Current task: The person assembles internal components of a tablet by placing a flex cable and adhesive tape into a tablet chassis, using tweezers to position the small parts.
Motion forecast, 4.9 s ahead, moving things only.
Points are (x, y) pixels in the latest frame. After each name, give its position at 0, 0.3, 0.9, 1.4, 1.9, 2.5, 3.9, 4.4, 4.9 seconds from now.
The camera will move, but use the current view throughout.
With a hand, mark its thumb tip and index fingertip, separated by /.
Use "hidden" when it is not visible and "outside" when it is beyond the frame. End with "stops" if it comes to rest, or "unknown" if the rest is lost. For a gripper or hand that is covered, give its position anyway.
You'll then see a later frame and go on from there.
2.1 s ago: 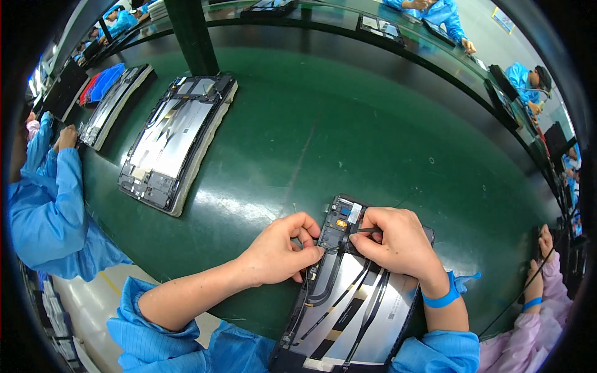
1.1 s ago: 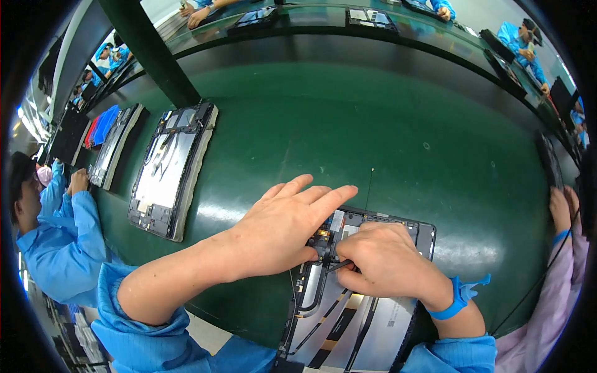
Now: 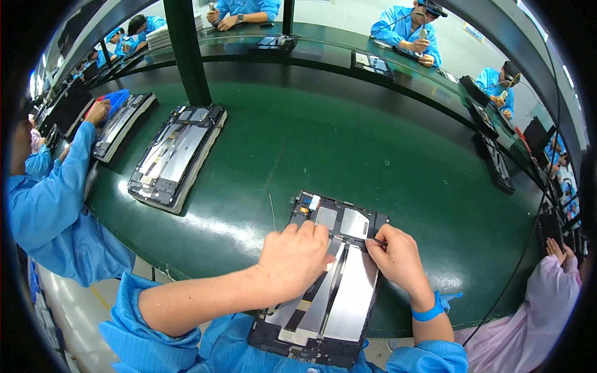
black tweezers: (379, 242) (375, 238) (370, 249) (376, 253) (389, 250) (386, 246) (380, 227) (378, 231) (379, 232)
left hand: (327, 259)/(313, 236) (346, 273)/(312, 250) (345, 272)/(320, 213) (350, 302)/(355, 270) (353, 297)/(358, 257) (352, 295)/(360, 258) (351, 292)/(362, 244) stops
right hand: (369, 242)/(381, 245) (367, 240)/(378, 242) (363, 253)/(373, 252) (367, 256)/(378, 257) (374, 256)/(385, 258) (375, 256)/(383, 258) (374, 249)/(382, 242) (374, 252)/(379, 245) (375, 251)/(380, 247)

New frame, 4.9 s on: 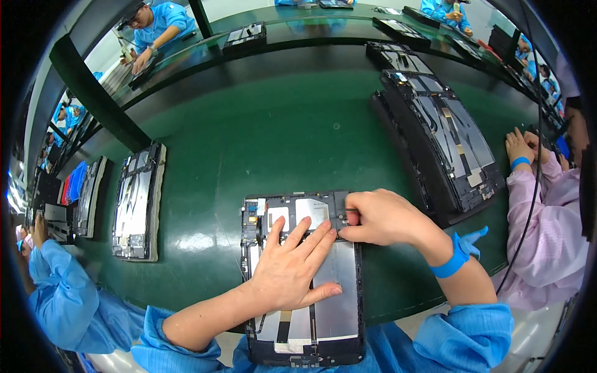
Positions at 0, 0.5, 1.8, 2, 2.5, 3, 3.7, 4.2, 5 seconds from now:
black tweezers: (351, 212) (382, 214) (329, 208) (327, 195) (357, 239) (354, 239) (362, 233) (362, 230) (362, 227)
left hand: (340, 290)/(329, 233) (344, 291)/(336, 238) (347, 290)/(338, 238) (348, 288)/(337, 234) (352, 294)/(337, 234) stops
right hand: (351, 235)/(359, 227) (358, 223)/(367, 223) (320, 220)/(327, 209) (322, 207)/(336, 193) (362, 243)/(370, 237) (361, 242)/(372, 239) (361, 233)/(372, 233) (360, 239)/(370, 239) (367, 228)/(378, 226)

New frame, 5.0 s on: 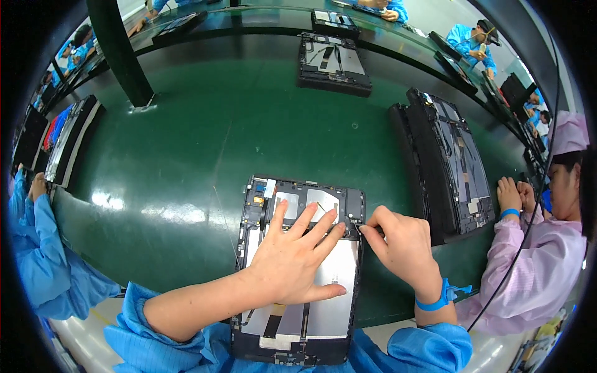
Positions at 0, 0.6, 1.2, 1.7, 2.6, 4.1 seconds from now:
open tablet chassis: (298, 270) (300, 267) (295, 268) (286, 278) (301, 277) (331, 264)
black tweezers: (364, 226) hidden hidden hidden hidden (294, 241)
right hand: (368, 228)/(380, 228) (356, 240)/(371, 241) (356, 234)/(366, 230) (262, 266)/(252, 254) (279, 294)/(273, 284) (300, 259)/(303, 250)

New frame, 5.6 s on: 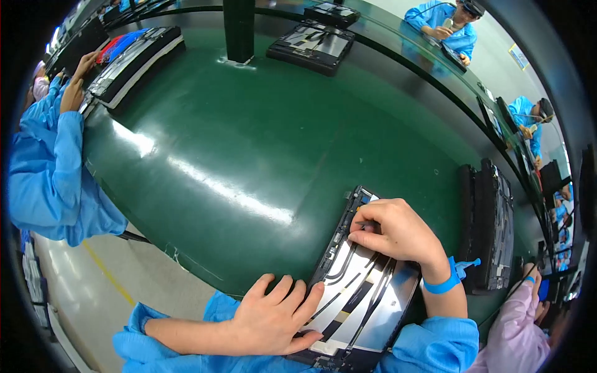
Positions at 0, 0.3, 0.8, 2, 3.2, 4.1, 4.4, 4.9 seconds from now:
open tablet chassis: (362, 284) (364, 271) (377, 273) (345, 292) (345, 279) (339, 284) (365, 289) (381, 274)
black tweezers: (366, 223) (361, 212) (352, 210) hidden hidden (364, 207) (368, 209) (360, 207)
left hand: (318, 334)/(318, 286) (317, 326)/(318, 285) (341, 241)/(328, 228) (342, 235)/(334, 227) (343, 236)/(334, 229) (335, 233)/(324, 223) (331, 251)/(341, 234) (320, 258)/(339, 232)
right hand: (355, 236)/(359, 228) (351, 229)/(356, 223) (351, 230)/(354, 225) (348, 273)/(353, 268) (359, 235)/(365, 226) (351, 223)/(361, 219) (356, 227)/(364, 222) (351, 229)/(363, 220)

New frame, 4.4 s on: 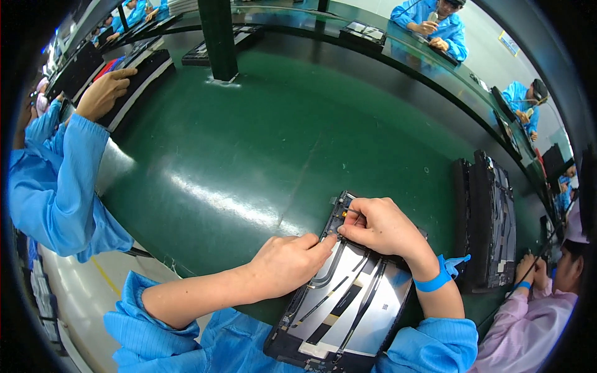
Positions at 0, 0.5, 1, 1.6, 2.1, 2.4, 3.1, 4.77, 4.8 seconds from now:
open tablet chassis: (343, 289) (347, 282) (351, 283) (186, 133) stops
open tablet chassis: (496, 220) (496, 220) (496, 220) (496, 220) (496, 220) (485, 222) (341, 262) (337, 287) (338, 287)
left hand: (320, 255)/(329, 238) (310, 262)/(327, 236) (284, 363)/(280, 302) (156, 191)/(137, 142) (431, 285)/(436, 243) (484, 260)/(466, 236) (274, 315)/(276, 268) (321, 333)/(329, 317) (323, 334)/(330, 317)
right hand: (343, 230)/(352, 225) (338, 232)/(351, 223) (401, 316)/(418, 308) (198, 156)/(217, 168) (510, 224)/(514, 226) (504, 250)/(500, 260) (370, 322)/(382, 304) (333, 258)/(324, 251) (334, 257)/(327, 250)

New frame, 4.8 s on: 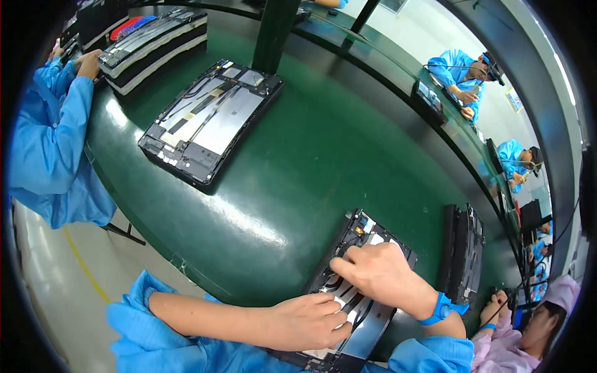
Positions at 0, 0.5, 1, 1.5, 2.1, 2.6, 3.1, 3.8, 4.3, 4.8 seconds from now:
open tablet chassis: (350, 298) (348, 294) (344, 290) (344, 287) (344, 286) (342, 285) (346, 288) (351, 287) stops
black tweezers: hidden hidden (374, 231) (373, 238) (373, 237) (368, 237) (375, 238) (368, 253) (356, 262) (350, 264)
left hand: (329, 340)/(339, 325) (335, 326)/(342, 298) (329, 244)/(322, 237) (332, 250)/(325, 236) (331, 252)/(325, 236) (326, 251)/(323, 235) (326, 251)/(323, 234) (333, 245)/(333, 212) (334, 242)/(364, 201) (338, 245)/(375, 223)
right hand: (350, 271)/(344, 265) (346, 241)/(344, 231) (363, 246)/(370, 236) (362, 242)/(367, 237) (362, 239)/(368, 237) (360, 240)/(366, 237) (360, 244)/(365, 242) (358, 259)/(372, 257) (358, 266)/(361, 264) (357, 267)/(359, 265)

